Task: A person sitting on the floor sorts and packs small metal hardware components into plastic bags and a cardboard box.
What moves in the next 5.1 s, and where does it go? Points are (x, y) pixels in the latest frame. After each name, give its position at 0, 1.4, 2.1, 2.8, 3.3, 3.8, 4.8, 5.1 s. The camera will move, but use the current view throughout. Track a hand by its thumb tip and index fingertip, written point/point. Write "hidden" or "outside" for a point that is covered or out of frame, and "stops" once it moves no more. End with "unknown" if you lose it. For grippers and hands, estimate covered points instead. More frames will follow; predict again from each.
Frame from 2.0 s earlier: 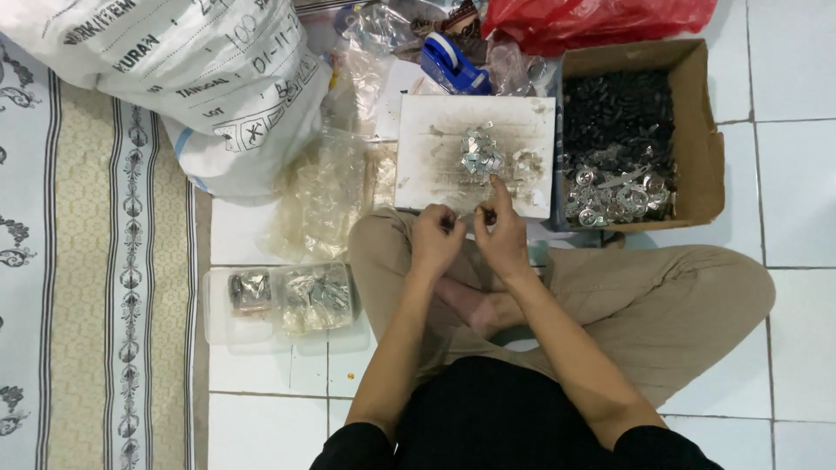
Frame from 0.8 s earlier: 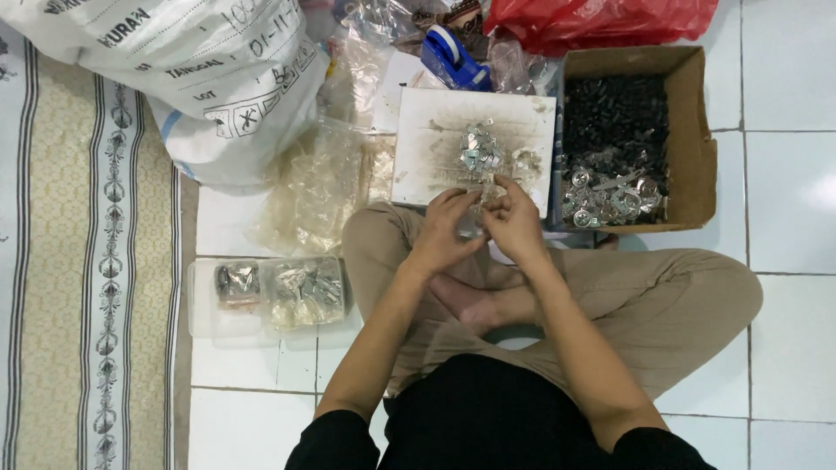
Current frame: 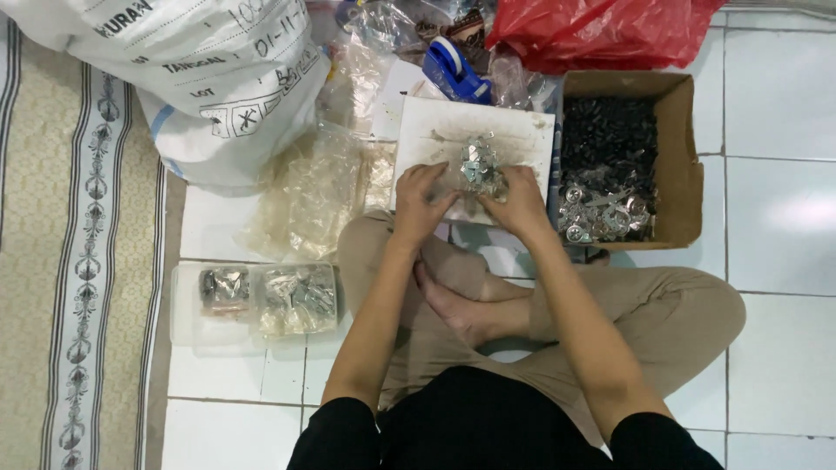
small clear plastic bag: (455, 189) (446, 177) (443, 179) (443, 175) (445, 173) (438, 174) (443, 177) (445, 179)
right hand: (480, 198)/(498, 170) (480, 165)/(474, 149) (467, 173)/(460, 161) (462, 165)/(458, 134) (458, 169)/(463, 120) (463, 198)/(487, 150) (483, 163)/(487, 157) (466, 171)/(469, 163)

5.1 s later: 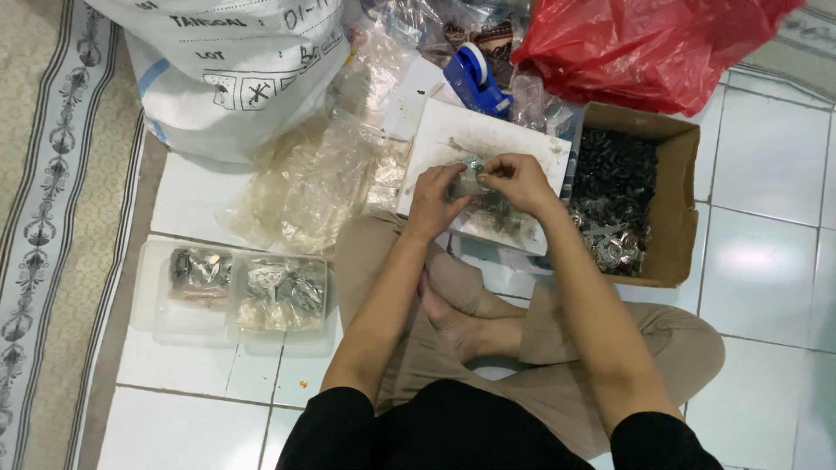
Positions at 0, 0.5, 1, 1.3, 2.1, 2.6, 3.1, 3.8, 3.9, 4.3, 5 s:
left hand: (473, 198)/(466, 166) (474, 194)/(464, 163) (465, 183)/(453, 154) (469, 192)/(459, 156) stops
right hand: (482, 183)/(485, 175) (492, 177)/(491, 164) (473, 185)/(469, 166) (488, 186)/(485, 172) (492, 169)/(498, 157) (479, 169)/(484, 155) (479, 170)/(474, 157) (493, 192)/(496, 170) (494, 188)/(492, 173) (501, 180)/(499, 171) (482, 177)/(476, 168)

